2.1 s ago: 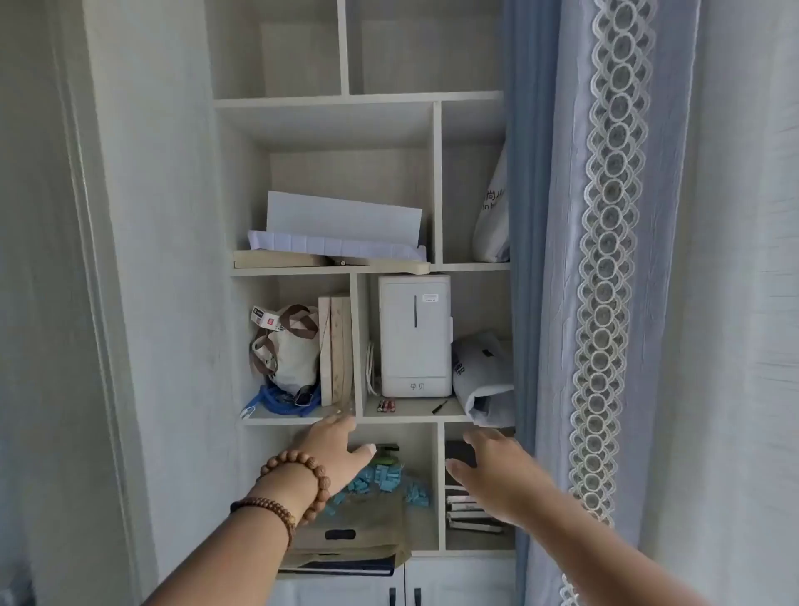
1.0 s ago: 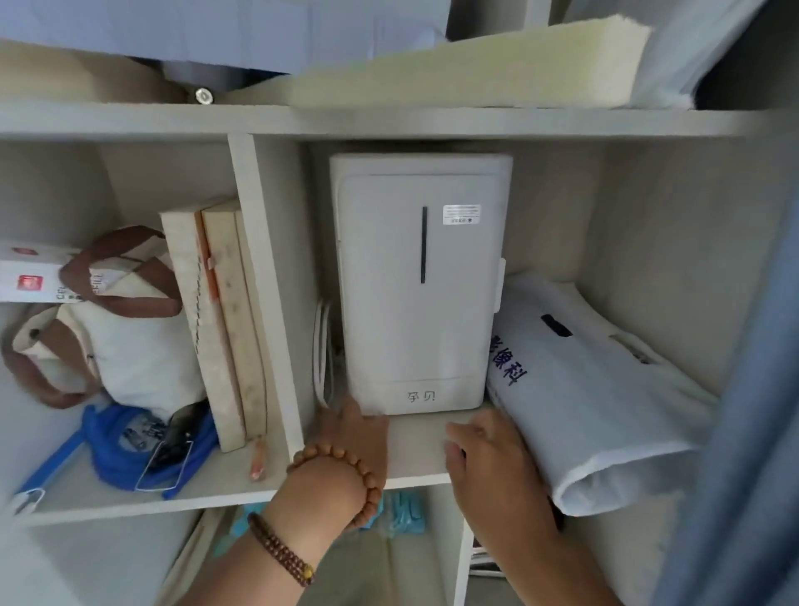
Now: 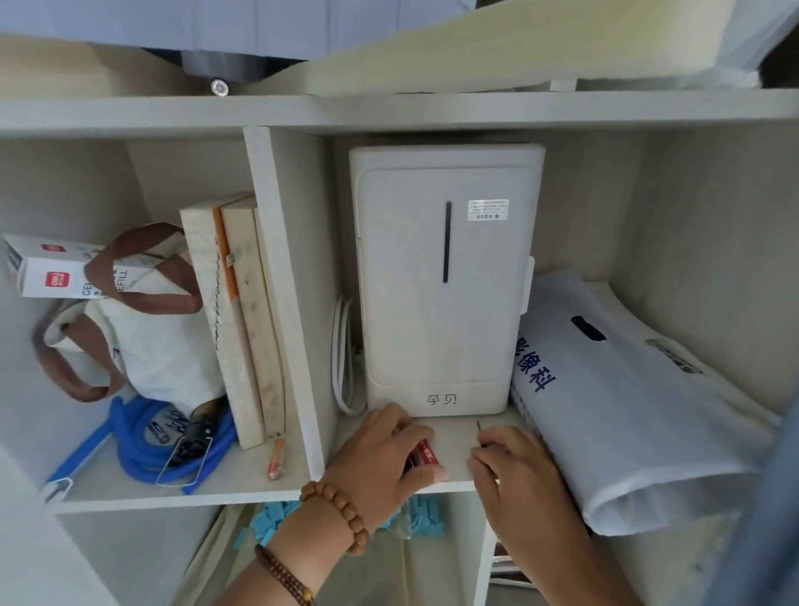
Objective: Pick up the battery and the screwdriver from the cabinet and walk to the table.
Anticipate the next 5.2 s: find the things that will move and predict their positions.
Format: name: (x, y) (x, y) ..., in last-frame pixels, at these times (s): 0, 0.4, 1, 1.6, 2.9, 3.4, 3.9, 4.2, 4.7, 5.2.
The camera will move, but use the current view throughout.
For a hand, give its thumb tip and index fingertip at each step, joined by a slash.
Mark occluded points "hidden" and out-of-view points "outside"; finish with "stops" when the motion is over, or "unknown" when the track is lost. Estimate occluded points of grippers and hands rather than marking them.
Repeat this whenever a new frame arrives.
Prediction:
bunch of three red and blue batteries: (422, 456) (419, 457) (417, 460) (407, 474) hidden hidden hidden hidden outside outside
small black screwdriver: (482, 440) (469, 450) (462, 453) (466, 463) hidden hidden hidden outside outside outside
left hand: (446, 462)/(437, 424) (454, 470)/(437, 434) (448, 470)/(433, 430) (443, 494)/(425, 440) unknown
right hand: (478, 462)/(478, 475) (488, 482)/(486, 485) (469, 504)/(480, 492) (469, 492)/(475, 473) unknown

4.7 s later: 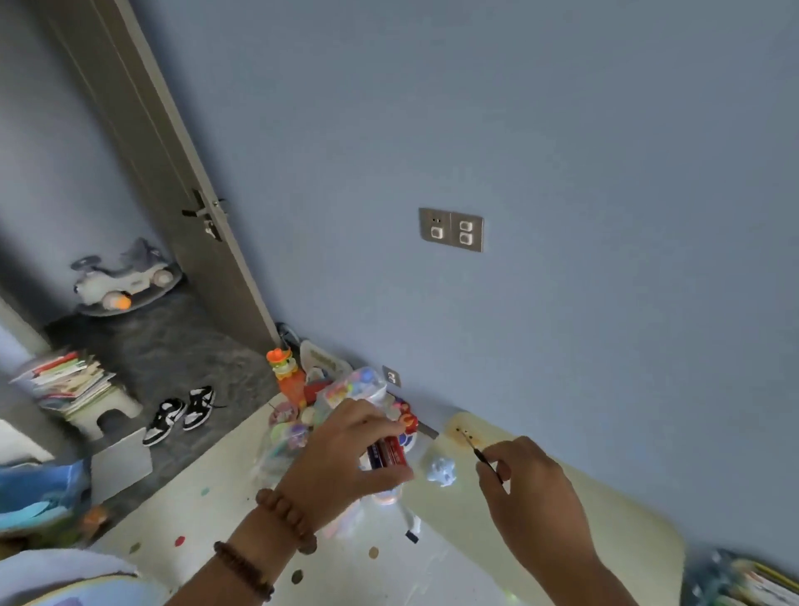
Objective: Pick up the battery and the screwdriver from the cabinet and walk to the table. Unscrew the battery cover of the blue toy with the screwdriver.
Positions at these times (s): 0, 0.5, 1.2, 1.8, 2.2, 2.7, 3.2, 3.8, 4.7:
bunch of three red and blue batteries: (387, 455) (433, 407) (436, 503) stops
small black screwdriver: (481, 456) (482, 436) (474, 522) (483, 534) (481, 538) (482, 538) (483, 536) (506, 545) hidden
light blue airplane toy: (441, 471) (441, 471) (441, 471) (441, 471) (441, 471) (441, 471) (449, 472) (465, 469) (484, 505)
light blue battery cover: hidden hidden hidden hidden hidden hidden hidden (464, 471) (479, 502)
left hand: (410, 474)/(406, 433) (438, 414)/(449, 396) (436, 514)/(444, 498) (438, 519)/(445, 504) (435, 518)/(442, 503) (435, 517)/(442, 499) (449, 488)/(453, 462) (459, 461)/(470, 463) (473, 515)/(487, 484)
right hand: (482, 464)/(477, 464) (477, 441)/(474, 441) (470, 527)/(466, 530) (473, 546)/(475, 542) (473, 548)/(475, 546) (472, 549)/(476, 545) (476, 551)/(478, 547) (499, 557)/(499, 554) (486, 495)/(495, 506)

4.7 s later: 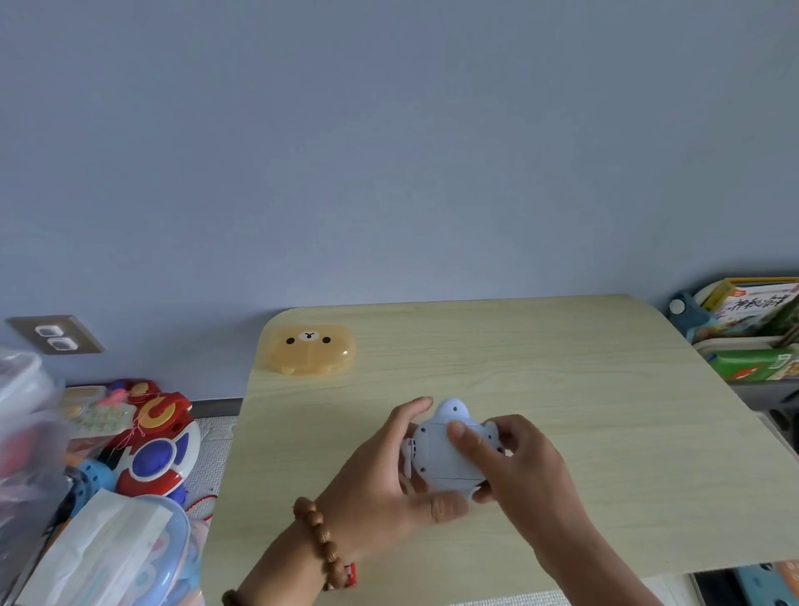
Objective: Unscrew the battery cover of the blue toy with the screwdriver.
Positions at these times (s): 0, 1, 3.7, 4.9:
small black screwdriver: hidden (522, 497) hidden (487, 523)
light blue airplane toy: (449, 451) (436, 474) (436, 456) (435, 525)
light blue battery cover: (447, 454) (434, 469) (434, 451) (431, 520)
left hand: (473, 502)/(434, 399) (446, 514)/(432, 435) (440, 488)/(428, 437) (443, 569)/(435, 490)
right hand: (457, 422)/(478, 433) (520, 514)/(541, 480) (457, 410)/(492, 410) (481, 488)/(506, 475)

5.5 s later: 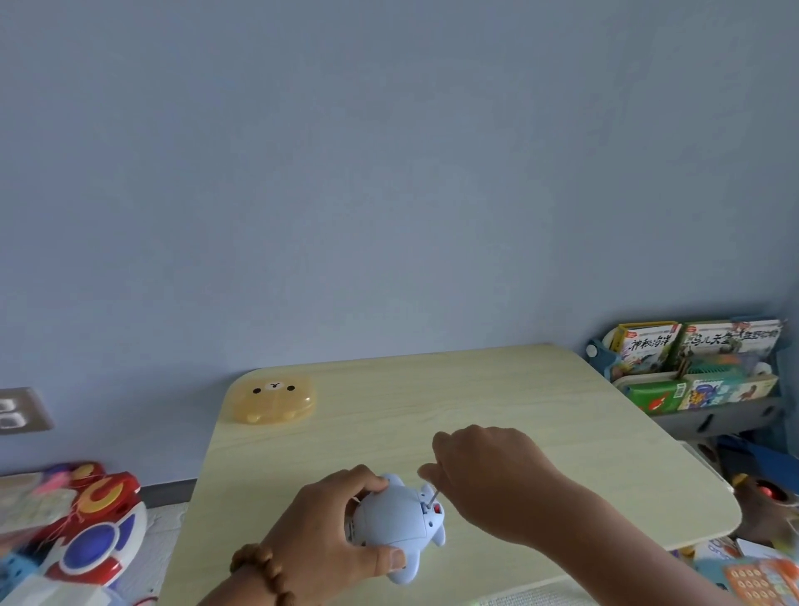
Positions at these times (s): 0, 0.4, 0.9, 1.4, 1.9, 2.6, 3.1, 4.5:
small black screwdriver: (436, 492) (438, 494) (439, 499) (442, 499) (479, 504) (503, 498) (518, 494) (518, 494)
left hand: (404, 561)/(390, 488) (407, 560)/(393, 487) (410, 558)/(396, 486) (410, 560)/(396, 485) (411, 561)/(393, 487) (411, 560)/(392, 490) (420, 563)/(395, 485) (434, 484)/(404, 473)
right hand: (420, 462)/(446, 460) (421, 467)/(452, 467) (425, 475)/(452, 477) (428, 469)/(464, 485) (463, 485)/(473, 503) (511, 469)/(508, 473) (399, 584)/(395, 468) (402, 543)/(398, 504)

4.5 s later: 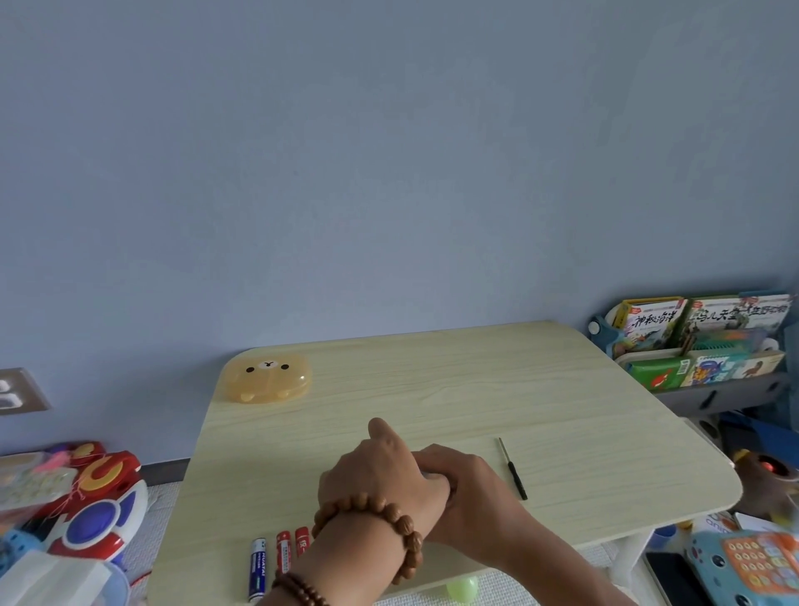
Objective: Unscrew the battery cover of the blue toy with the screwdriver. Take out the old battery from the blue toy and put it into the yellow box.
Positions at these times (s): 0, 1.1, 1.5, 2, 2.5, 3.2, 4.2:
light blue airplane toy: hidden hidden (410, 517) (393, 503) (389, 499) stops
light blue battery cover: hidden hidden hidden (376, 468) (206, 454) (218, 521) (201, 545)
dark blue battery: hidden hidden hidden (393, 496) (385, 481) stops
left hand: (427, 460)/(397, 450) (413, 459)/(384, 450) (406, 451)/(383, 450) (390, 463)/(359, 474) (247, 446)/(231, 422) (254, 540)/(208, 497) (224, 541)/(180, 506)
right hand: (394, 519)/(390, 481) (395, 529)/(398, 503) (390, 527)/(386, 484) (393, 527)/(385, 468) (396, 529)/(393, 464) (402, 528)/(395, 464) (293, 397)/(296, 342)

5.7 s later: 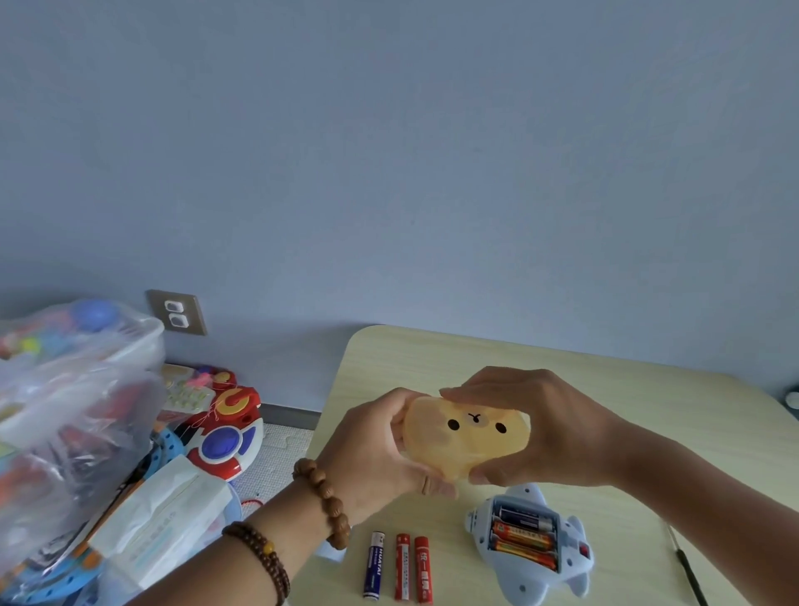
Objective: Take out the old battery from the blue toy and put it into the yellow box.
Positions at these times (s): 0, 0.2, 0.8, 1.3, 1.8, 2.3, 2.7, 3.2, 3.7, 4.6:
light blue airplane toy: (528, 540) (528, 540) (528, 540) (528, 540) (528, 540) (528, 540) (533, 545) (523, 548) (523, 555) (531, 554)
yellow bear-face box: (466, 436) (473, 429) (484, 406) (478, 430) (482, 445) (492, 437) stops
dark blue battery: (523, 517) (523, 517) (523, 517) (523, 517) (523, 517) (523, 517) (525, 519) (513, 514) (520, 520) (532, 531)
left hand: (465, 498)/(441, 407) (472, 487)/(449, 408) (492, 462)/(438, 398) (469, 482)/(446, 461) (465, 487)/(452, 469) (464, 481)/(465, 457) (556, 538)/(533, 483) (556, 506)/(510, 481) (556, 513)/(511, 480) (558, 535)/(557, 514)
right hand: (470, 475)/(442, 394) (482, 451)/(455, 387) (495, 340)/(492, 346) (480, 373)/(483, 374) (487, 390)/(486, 395) (547, 402)/(557, 375) outside/(547, 494) outside/(535, 519) outside/(523, 508) outside/(529, 523)

